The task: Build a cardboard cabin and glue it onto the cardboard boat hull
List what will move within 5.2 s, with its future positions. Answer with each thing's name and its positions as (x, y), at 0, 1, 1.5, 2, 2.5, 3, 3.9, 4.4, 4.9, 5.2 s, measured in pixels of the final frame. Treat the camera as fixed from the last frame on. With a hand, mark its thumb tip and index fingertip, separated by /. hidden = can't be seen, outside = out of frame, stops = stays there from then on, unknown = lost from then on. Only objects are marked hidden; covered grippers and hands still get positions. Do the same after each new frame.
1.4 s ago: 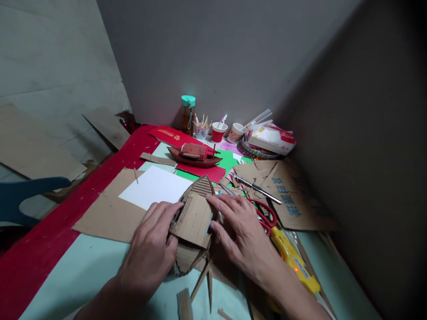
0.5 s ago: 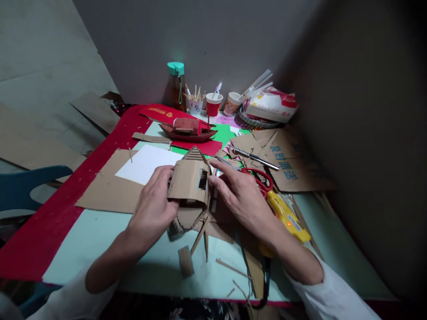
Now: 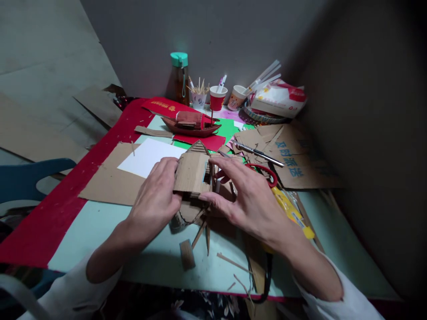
folded cardboard cabin with windows: (191, 173) (190, 173) (191, 175) (192, 175) (191, 176) (189, 177) (187, 182) (199, 189) (204, 195) (196, 191)
cardboard boat hull: (191, 188) (190, 187) (192, 188) (191, 188) (190, 190) (188, 190) (185, 194) (194, 201) (201, 206) (198, 204)
left hand: (176, 187)/(186, 169) (174, 186)/(183, 170) (170, 186)/(180, 171) (169, 187)/(184, 155) (171, 190)/(184, 154) (169, 190)/(179, 152) (183, 178)/(195, 162) (200, 181)/(210, 172) (205, 184)/(219, 172) (206, 179)/(217, 164)
right hand: (200, 192)/(206, 161) (205, 195)/(200, 164) (207, 197)/(202, 164) (209, 196)/(205, 163) (207, 197)/(203, 164) (203, 197)/(206, 157) (230, 163)/(222, 153) (224, 173)/(207, 168) (227, 178)/(213, 181) (222, 179)/(215, 182)

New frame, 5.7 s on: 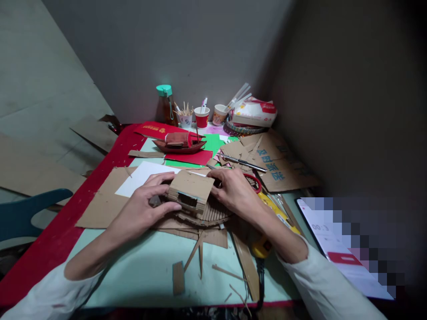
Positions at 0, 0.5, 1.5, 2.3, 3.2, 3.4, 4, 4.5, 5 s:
folded cardboard cabin with windows: (190, 191) (187, 195) (186, 194) (178, 196) (185, 193) (185, 188) (187, 186) (189, 183) (180, 184)
cardboard boat hull: (193, 206) (191, 210) (189, 210) (181, 208) (188, 205) (188, 199) (191, 198) (194, 196) (179, 201)
left hand: (180, 201)/(177, 200) (179, 209)/(176, 209) (179, 209)/(182, 201) (174, 213)/(179, 202) (174, 211)/(177, 210) (174, 199)/(172, 199) (174, 195)/(172, 174) (180, 202)/(180, 170) (165, 197)/(173, 167)
right hand: (203, 184)/(205, 185) (211, 188)/(202, 187) (209, 192)/(200, 185) (184, 219)/(177, 188) (196, 192)/(191, 178) (195, 192)/(192, 175) (200, 185)/(195, 173) (206, 183)/(199, 175) (195, 201)/(193, 173)

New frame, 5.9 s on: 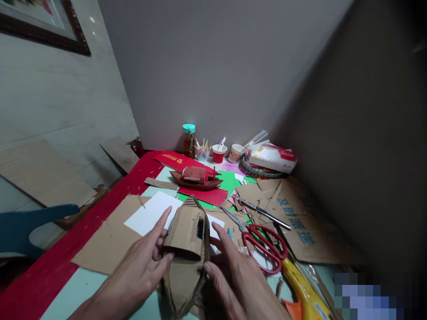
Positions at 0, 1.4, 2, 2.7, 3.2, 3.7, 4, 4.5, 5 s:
folded cardboard cabin with windows: (186, 231) (181, 218) (179, 224) (182, 226) (187, 235) (182, 239) (184, 240) (188, 241) (187, 241)
cardboard boat hull: (186, 253) (179, 230) (178, 233) (177, 234) (182, 240) (178, 239) (179, 241) (183, 243) (183, 245)
left hand: (170, 245)/(166, 209) (162, 222)/(175, 200) (162, 226)/(173, 208) (159, 210)/(166, 199) (163, 219)/(173, 204) (158, 226)/(173, 206) (159, 226)/(174, 208) (165, 223)/(176, 208) (171, 220)/(182, 214)
right hand: (209, 264)/(208, 219) (196, 235)/(202, 197) (189, 237)/(189, 207) (199, 210)/(188, 210) (205, 217)/(192, 215) (202, 222)/(188, 221) (201, 224)/(187, 220) (209, 220)/(194, 219) (209, 225)/(194, 220)

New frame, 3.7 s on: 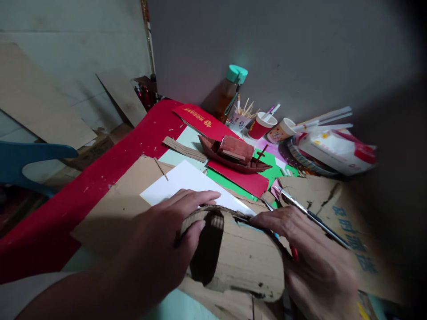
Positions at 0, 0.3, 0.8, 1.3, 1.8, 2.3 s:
folded cardboard cabin with windows: (244, 257) (242, 256) (247, 258) (238, 249) (237, 242) (223, 216)
cardboard boat hull: (234, 253) (233, 254) (235, 253) (228, 250) (218, 243) (213, 225)
left hand: (196, 219)/(220, 195) (195, 218)/(219, 198) (206, 218)/(221, 197) (214, 214)/(226, 207) (220, 210)/(222, 222) (217, 200)/(210, 194)
right hand: (267, 232)/(254, 231) (260, 231)/(247, 226) (275, 230)/(255, 225) (267, 232)/(244, 218) (262, 230)/(248, 197) (292, 235)/(284, 225)

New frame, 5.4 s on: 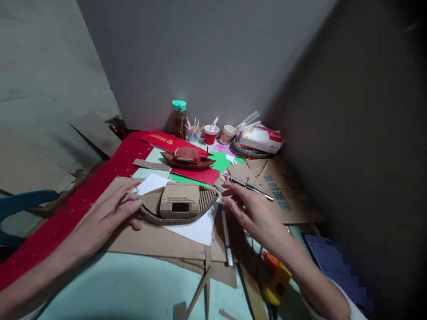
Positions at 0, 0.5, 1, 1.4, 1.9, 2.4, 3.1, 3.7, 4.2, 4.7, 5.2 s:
folded cardboard cabin with windows: (180, 201) (180, 201) (179, 204) (177, 205) (177, 205) (176, 204) (178, 202) (171, 200) (171, 200) (170, 200) (164, 191)
left hand: (144, 198)/(146, 182) (157, 193)/(158, 188) (156, 196)/(157, 187) (150, 190)/(156, 186) (149, 191)/(155, 188) (150, 190)/(152, 187) (150, 188)/(155, 185) (133, 180)/(141, 178) (141, 188)/(148, 187) (164, 199)/(164, 198) (152, 191)/(150, 193)
right hand: (226, 197)/(217, 189) (215, 197)/(212, 200) (211, 202)/(215, 211) (213, 204)/(217, 214) (214, 205)/(217, 218) (215, 209)/(217, 218) (215, 205)/(216, 214) (217, 199)/(218, 207) (222, 195)/(225, 213) (214, 196)/(212, 201) (202, 189)/(198, 182)

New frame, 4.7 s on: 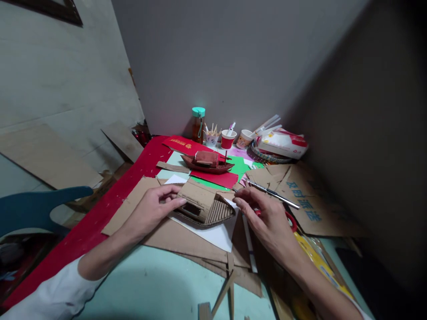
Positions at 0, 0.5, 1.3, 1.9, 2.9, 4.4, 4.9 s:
folded cardboard cabin with windows: (194, 200) (190, 191) (206, 226) (189, 218) (198, 199) (194, 199) (192, 199)
left hand: (189, 198)/(188, 198) (179, 190)/(176, 192) (200, 220)/(199, 215) (183, 207)/(185, 194) (184, 203)/(192, 190) (184, 205)/(194, 188) (169, 206)/(173, 194)
right hand: (237, 199)/(235, 204) (225, 191)/(221, 183) (246, 187)/(250, 192) (228, 193)/(216, 193) (213, 188)/(212, 190) (210, 205)/(204, 190) (204, 214)/(192, 199)

